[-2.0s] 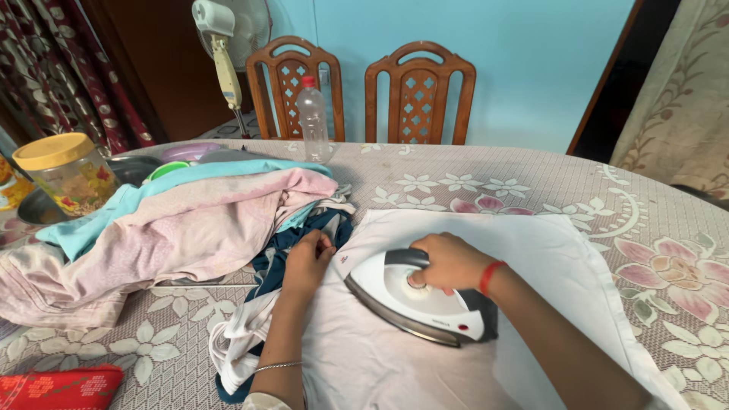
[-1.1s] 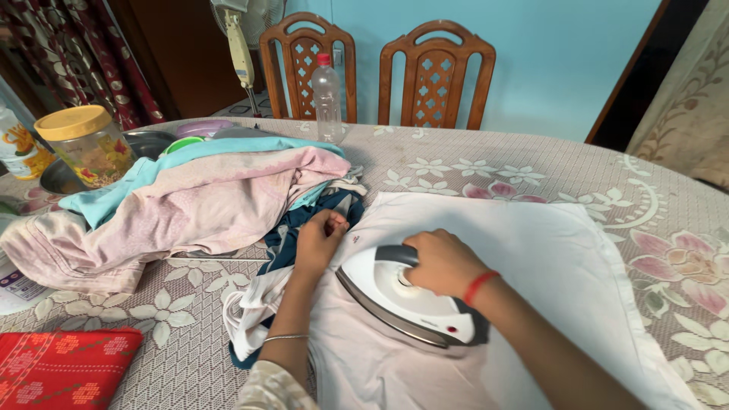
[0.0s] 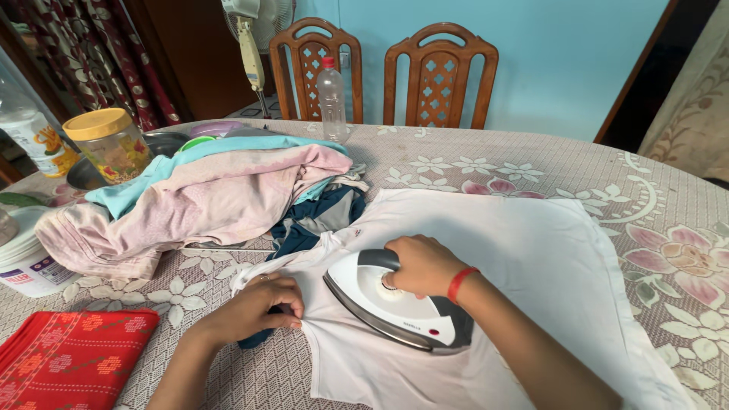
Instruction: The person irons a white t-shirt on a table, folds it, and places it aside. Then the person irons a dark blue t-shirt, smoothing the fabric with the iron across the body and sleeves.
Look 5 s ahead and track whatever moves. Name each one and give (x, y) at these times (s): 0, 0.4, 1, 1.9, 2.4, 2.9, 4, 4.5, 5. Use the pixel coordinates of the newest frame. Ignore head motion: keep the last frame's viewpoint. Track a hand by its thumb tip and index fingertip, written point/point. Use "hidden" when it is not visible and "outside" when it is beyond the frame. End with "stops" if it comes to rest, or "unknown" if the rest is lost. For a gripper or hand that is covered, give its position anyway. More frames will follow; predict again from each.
white and grey electric iron: (395, 298) (434, 349) (431, 326) (400, 368) (441, 401) (432, 381) (435, 276) (423, 310) (404, 303)
white sleeveless t-shirt: (478, 262) (458, 271) (451, 266) (440, 311) stops
left hand: (300, 330)/(294, 318) (313, 376)/(319, 350) (315, 409)/(319, 397) (334, 296)/(342, 287) (335, 300)/(342, 280) (331, 296)/(340, 275) (327, 301)/(338, 276) (318, 299)/(331, 272) (307, 297)/(320, 268)
right hand: (388, 284)/(398, 275) (431, 330)/(437, 309) (426, 304)/(428, 280) (396, 356)/(410, 340) (443, 393)/(452, 378) (435, 369)/(443, 355) (438, 256)/(435, 233) (423, 292)/(426, 283) (400, 287)/(407, 280)

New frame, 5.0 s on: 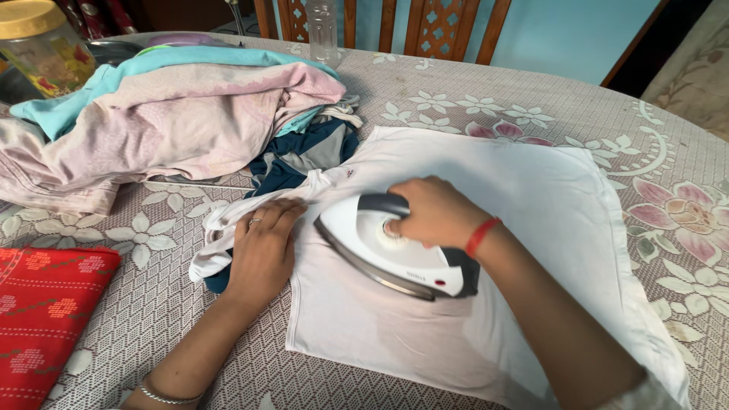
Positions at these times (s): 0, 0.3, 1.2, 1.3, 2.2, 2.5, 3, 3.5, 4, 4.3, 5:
white and grey electric iron: (393, 246) (378, 251) (414, 189) (413, 193) (483, 217) (503, 195) (547, 240) (582, 259) (615, 249) (618, 283) outside
left hand: (288, 237)/(303, 207) (280, 240)/(301, 205) (313, 248)/(327, 226) (312, 249)/(326, 227) (310, 249)/(321, 229) (308, 248)/(320, 228) (367, 241)/(366, 215) (399, 246)/(390, 208) (403, 247)/(395, 209) (403, 246)/(395, 209) (404, 249)/(397, 214)
right hand: (390, 230)/(397, 223) (382, 233)/(384, 223) (422, 175)/(418, 158) (424, 181)/(421, 171) (480, 208)/(487, 200) (499, 182)/(505, 181) (532, 223)/(536, 219) (553, 241)/(565, 240) (601, 233)/(605, 227) (595, 265)/(601, 255) outside

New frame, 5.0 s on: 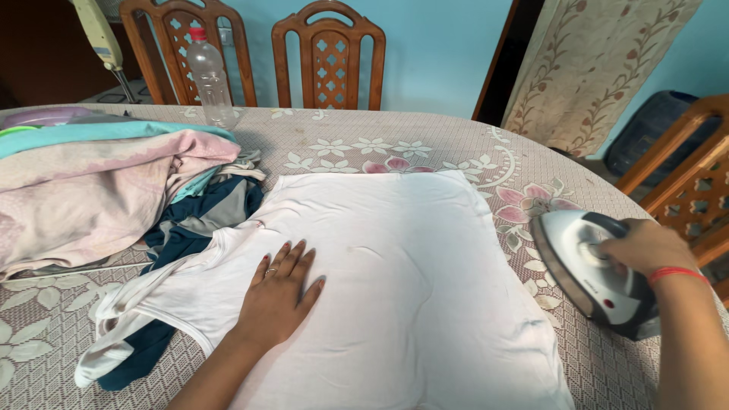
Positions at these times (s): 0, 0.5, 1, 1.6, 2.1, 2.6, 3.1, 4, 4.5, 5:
white and grey electric iron: (592, 269) (598, 251) stops
white sleeveless t-shirt: (370, 290) (365, 282) (351, 250) (456, 257) (486, 248) (393, 283) (391, 267) (397, 285) (374, 301) (369, 290)
left hand: (320, 284)/(308, 252) (329, 407)/(339, 364) (327, 312)/(316, 301) (203, 231)/(221, 207) (316, 308)/(317, 293) (248, 244)/(248, 247) (240, 296)/(210, 263) (54, 286)/(55, 286) (229, 289)/(229, 251) (275, 228)/(272, 223)
right hand: (602, 251)/(618, 257) (439, 362)/(435, 338) (471, 317)/(449, 283) (697, 201)/(692, 182) outside (535, 142)/(599, 125) (505, 256)/(524, 232) (583, 327)/(574, 286) (487, 205)/(475, 190) (448, 209)/(435, 185)

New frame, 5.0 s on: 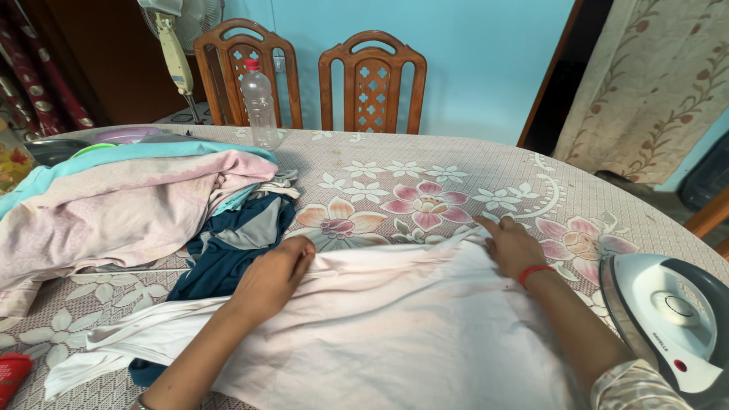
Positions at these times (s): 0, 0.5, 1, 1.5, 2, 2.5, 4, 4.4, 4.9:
white sleeveless t-shirt: (399, 325) (403, 293) (394, 285) (401, 278) (399, 295) (403, 289) (414, 317) (407, 308) (406, 303)
left hand: (311, 254)/(309, 249) (320, 202)/(318, 201) (294, 303)/(297, 270) (187, 314)/(175, 297) (209, 345)/(237, 303) (333, 370)/(342, 347) outside/(344, 407) outside/(337, 395) outside/(340, 409)
right hand: (488, 246)/(476, 220) (513, 196)/(511, 194) (449, 308)/(444, 299) (388, 378)/(391, 367) (456, 370)/(441, 349) (581, 326)/(596, 313) (632, 362)/(630, 360) (621, 325)/(614, 319) (620, 315)/(610, 311)

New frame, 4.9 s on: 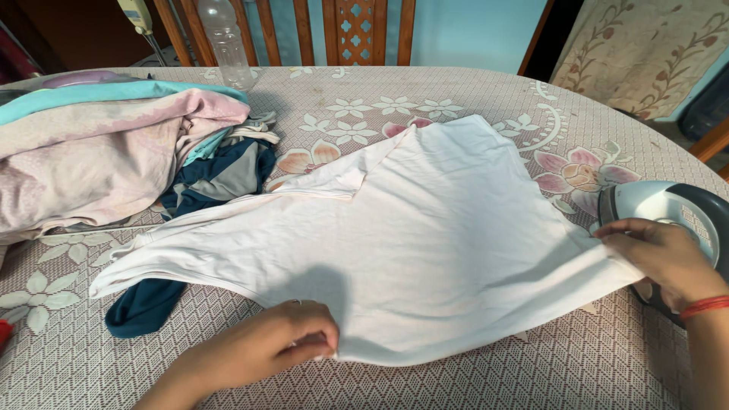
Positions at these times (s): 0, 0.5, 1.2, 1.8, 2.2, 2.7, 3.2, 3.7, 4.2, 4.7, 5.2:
white sleeveless t-shirt: (393, 245) (385, 226) (376, 222) (380, 236) (389, 234) (382, 243) (377, 245) (369, 253) (374, 251) (364, 250) (362, 254)
left hand: (326, 356)/(325, 350) (301, 240)/(302, 234) (332, 324)/(337, 297) (296, 323)/(303, 318) (356, 225)/(350, 208) (307, 214)/(310, 206) (318, 246)/(318, 229) (326, 248)/(313, 199) (328, 256)/(312, 201) (318, 244)/(318, 238) (315, 257)/(306, 255)
right hand: (609, 243)/(599, 240) (580, 212)/(579, 202) (556, 261)/(551, 243) (595, 274)/(588, 267) (553, 254)/(549, 253) (548, 249)/(540, 247) (495, 181)/(487, 170) (473, 154)/(459, 140) (509, 135)/(505, 127) (549, 220)/(543, 215) (554, 224)/(550, 220)

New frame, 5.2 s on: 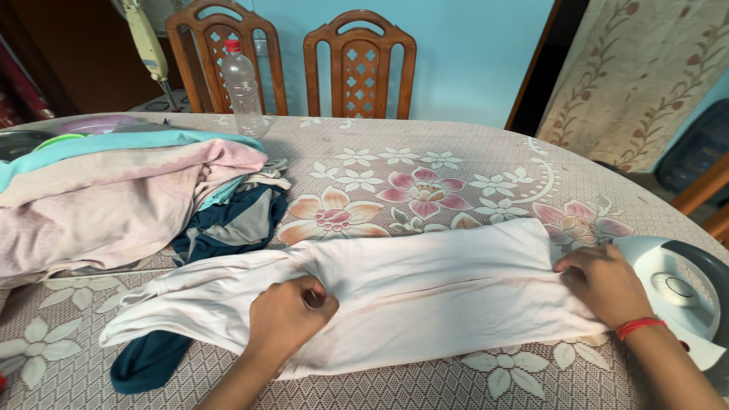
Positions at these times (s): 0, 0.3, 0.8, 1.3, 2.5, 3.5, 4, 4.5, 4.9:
white sleeveless t-shirt: (376, 298) (370, 298) (363, 300) (371, 294) (385, 300) (401, 298) (401, 298) (388, 300) (393, 305)
left hand: (331, 301)/(322, 300) (296, 272)/(295, 250) (268, 263)/(271, 259) (322, 291)/(331, 283) (318, 273)/(313, 266) (384, 291)/(371, 253) (362, 277)/(342, 243) (376, 283)/(329, 243) (374, 283)/(329, 244)
right hand: (564, 274)/(560, 269) (560, 261)/(545, 252) (529, 265)/(521, 257) (524, 272)/(517, 258) (491, 281)/(487, 267) (441, 285)/(446, 250) (533, 234)/(533, 219) (546, 228)/(551, 223) (445, 248)/(452, 238)

